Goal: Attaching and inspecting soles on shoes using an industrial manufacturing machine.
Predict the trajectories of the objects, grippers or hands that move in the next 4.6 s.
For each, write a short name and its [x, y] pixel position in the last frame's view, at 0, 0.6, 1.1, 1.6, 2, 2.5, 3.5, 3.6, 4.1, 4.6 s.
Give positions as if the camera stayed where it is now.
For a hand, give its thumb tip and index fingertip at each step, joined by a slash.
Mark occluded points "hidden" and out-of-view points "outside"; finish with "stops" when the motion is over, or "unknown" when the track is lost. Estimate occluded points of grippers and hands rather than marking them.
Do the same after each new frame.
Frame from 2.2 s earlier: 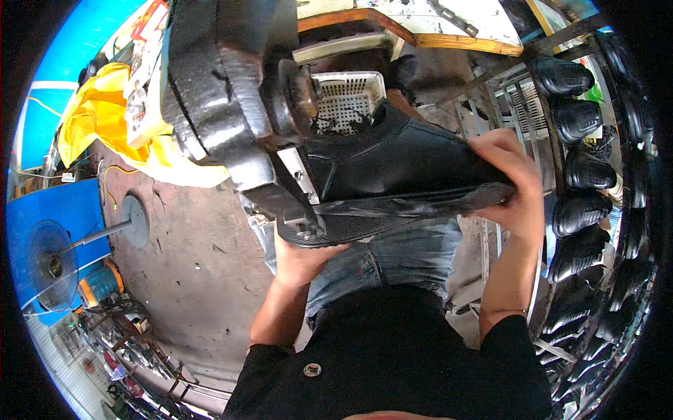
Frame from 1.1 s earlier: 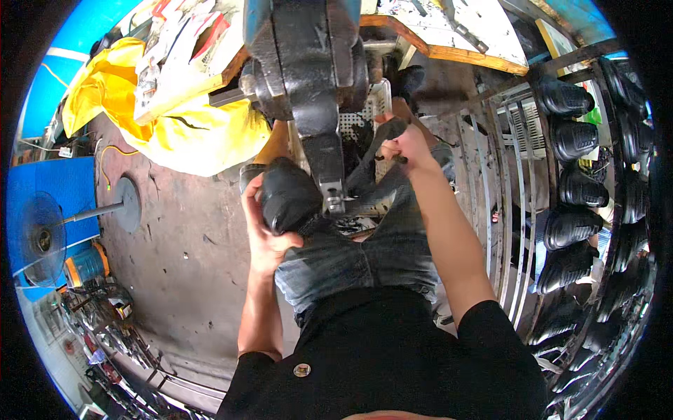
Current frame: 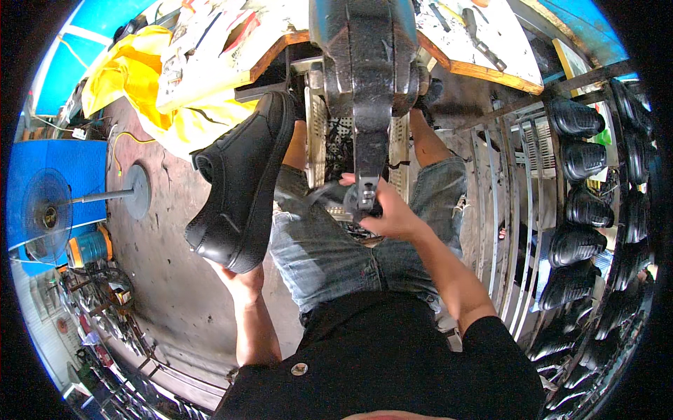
black leather shoe: [242, 184] [241, 187] [229, 185] [371, 186] [378, 180] [355, 183] [381, 209] [390, 211] [401, 212] [471, 248]
black trimming strip: [334, 195] [389, 236] [320, 165] hidden hidden hidden hidden hidden hidden hidden
left hand: [251, 247]/[209, 224] [248, 244]/[216, 224] [247, 243]/[205, 211] [271, 239]/[286, 187] [250, 221]/[274, 179] [232, 214]/[255, 179] [348, 270]/[316, 224] [355, 267]/[324, 229] [352, 258]/[307, 217] [383, 233]/[403, 205]
right hand: [356, 223]/[349, 179] [392, 259]/[381, 251] [332, 180]/[335, 177] [445, 211]/[453, 156] [446, 225]/[468, 157] [407, 215]/[425, 153] [469, 145]/[417, 116] [479, 151]/[423, 121] [466, 170]/[459, 146] [526, 270]/[536, 255]

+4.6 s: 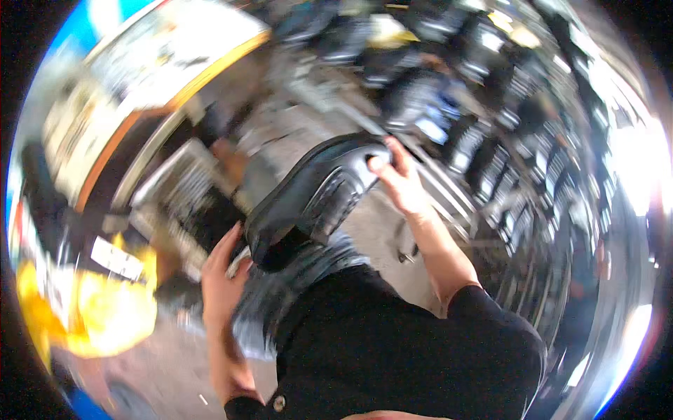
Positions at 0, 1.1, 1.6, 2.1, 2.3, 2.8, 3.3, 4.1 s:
black leather shoe: [305, 21] [305, 21] [305, 21] [275, 58] [234, 177] [214, 203] [188, 217] [163, 256]
left hand: [247, 260]/[236, 229] [212, 243]/[208, 236] [228, 247]/[219, 238] [236, 261]/[223, 247] [206, 254]/[169, 234] [209, 283]/[165, 269] [182, 315]/[138, 305] [144, 341]/[110, 340]
right hand: [372, 163]/[373, 142] [532, 236]/[526, 235] [284, 64]/[298, 30] [295, 92]/[312, 48] [329, 127]/[307, 110] [295, 149]/[280, 122] [258, 174]/[237, 128] [204, 252]/[175, 195]

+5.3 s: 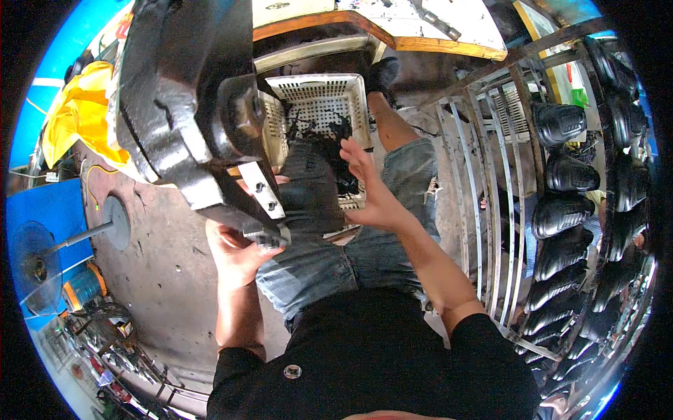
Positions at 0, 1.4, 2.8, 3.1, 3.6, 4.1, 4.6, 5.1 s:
black leather shoe: [308, 191] [365, 177] [234, 210] [248, 202] [317, 188] [301, 198] [286, 202] [299, 203]
left hand: [286, 251]/[252, 186] [311, 241]/[285, 177] [170, 259]/[130, 246] [267, 252]/[157, 181] [223, 232]/[169, 177] [202, 233]/[158, 189] [247, 260]/[152, 204] [282, 247]/[255, 176]
right hand: [338, 217]/[351, 142] [431, 195]/[437, 124] [317, 241]/[303, 137] [318, 242]/[294, 150] [388, 260]/[433, 158] [365, 258]/[392, 158] [324, 251]/[316, 157] [310, 258]/[291, 168]

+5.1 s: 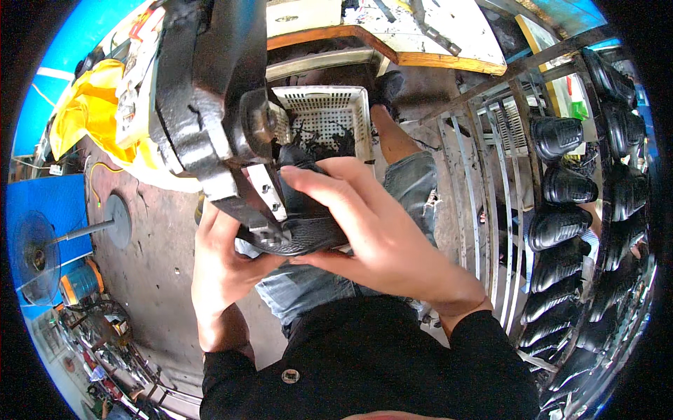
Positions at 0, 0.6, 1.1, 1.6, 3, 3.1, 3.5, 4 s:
black leather shoe: [303, 205] [310, 208] [350, 197] [368, 183] [345, 210] [350, 210] [358, 223] [312, 224]
left hand: [284, 249]/[262, 179] [307, 260]/[269, 195] [328, 237]/[310, 204] [342, 245]/[323, 208] [323, 276]/[292, 238] [327, 276]/[295, 239] [325, 282]/[293, 253] [289, 286]/[259, 261]
right hand: [311, 258]/[297, 171] [330, 233]/[346, 171] [418, 211]/[417, 168] [451, 206]/[450, 157] [404, 154]/[371, 145] [414, 159]/[379, 144] [440, 140]/[392, 122] [341, 163]/[335, 143]

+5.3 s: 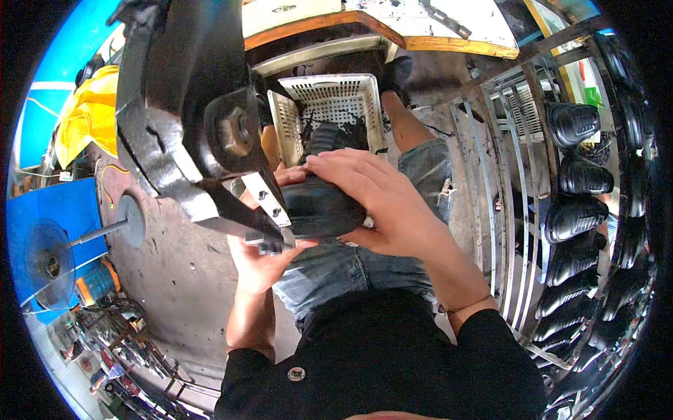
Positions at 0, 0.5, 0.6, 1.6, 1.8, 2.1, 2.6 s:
black leather shoe: [321, 199] [324, 200] [324, 199] [337, 206] [340, 203] [348, 188] [365, 175]
left hand: [324, 242]/[287, 181] [320, 235]/[280, 183] [315, 236]/[274, 184] [349, 251]/[309, 179] [350, 252]/[300, 175] [339, 243]/[286, 175] [294, 222]/[287, 172]
right hand: [338, 232]/[314, 160] [349, 227]/[308, 156] [344, 224]/[299, 156] [362, 236]/[337, 169] [364, 234]/[331, 172] [358, 227]/[316, 175] [353, 222]/[306, 172]

